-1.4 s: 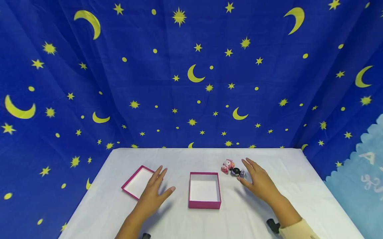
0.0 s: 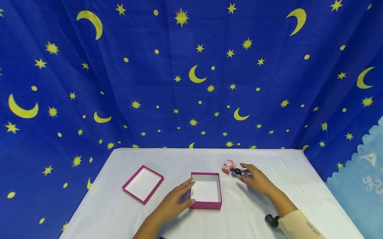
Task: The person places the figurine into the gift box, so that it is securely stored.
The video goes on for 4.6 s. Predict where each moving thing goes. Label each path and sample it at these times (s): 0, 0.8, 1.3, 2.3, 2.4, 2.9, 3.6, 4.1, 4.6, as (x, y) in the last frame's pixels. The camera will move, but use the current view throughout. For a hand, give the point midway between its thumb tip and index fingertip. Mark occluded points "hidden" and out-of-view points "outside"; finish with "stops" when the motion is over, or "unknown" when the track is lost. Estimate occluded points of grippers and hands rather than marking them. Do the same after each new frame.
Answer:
black and purple figurine: (240, 173) (239, 175) (239, 176) (244, 179) (244, 179) (241, 178) (229, 178) (222, 183) (214, 186)
right hand: (238, 170) (235, 175) (235, 176) (241, 181) (241, 182) (238, 179) (226, 180) (219, 185) (212, 188)

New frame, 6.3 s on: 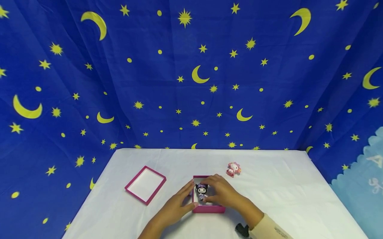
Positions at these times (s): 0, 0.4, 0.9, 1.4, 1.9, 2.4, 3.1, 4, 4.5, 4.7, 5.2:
right hand: (201, 192) (200, 194) (199, 195) (198, 192) (200, 184) (208, 178) (220, 168) (231, 164) (232, 167) stops

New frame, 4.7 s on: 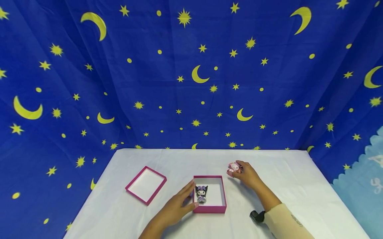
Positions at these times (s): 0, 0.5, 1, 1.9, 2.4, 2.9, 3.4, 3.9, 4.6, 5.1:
pink and white figurine: (234, 169) (234, 168) (234, 169) (234, 170) (231, 172) (226, 177) (218, 185) (215, 190) (213, 195) (214, 195)
right hand: (232, 168) (232, 168) (233, 169) (233, 170) (229, 172) (223, 177) (216, 185) (213, 190) (211, 195) (211, 195)

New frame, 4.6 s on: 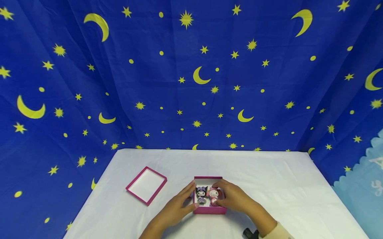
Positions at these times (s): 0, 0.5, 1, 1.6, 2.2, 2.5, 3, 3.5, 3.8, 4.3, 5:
magenta gift box lid: (147, 186) (147, 186) (147, 186) (147, 186) (147, 186) (147, 186) (146, 185) (148, 182) (149, 180) (157, 175) (164, 177)
left hand: (196, 194) (196, 194) (193, 190) (169, 180) (160, 183) (160, 186) (158, 191) (157, 189) (157, 186) (157, 180) (159, 173)
right hand: (211, 196) (211, 196) (214, 193) (218, 193) stops

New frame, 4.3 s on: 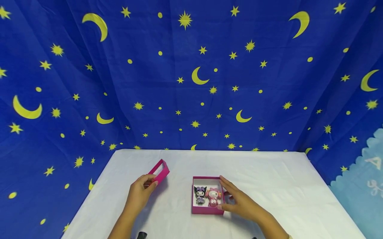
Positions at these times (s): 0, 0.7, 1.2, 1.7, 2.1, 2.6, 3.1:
magenta gift box lid: (156, 175) (163, 178) (171, 176) (180, 180) (188, 185) (193, 186) (198, 189)
left hand: (155, 180) (158, 173) (160, 169) (166, 169) (173, 173) (178, 175) (183, 182)

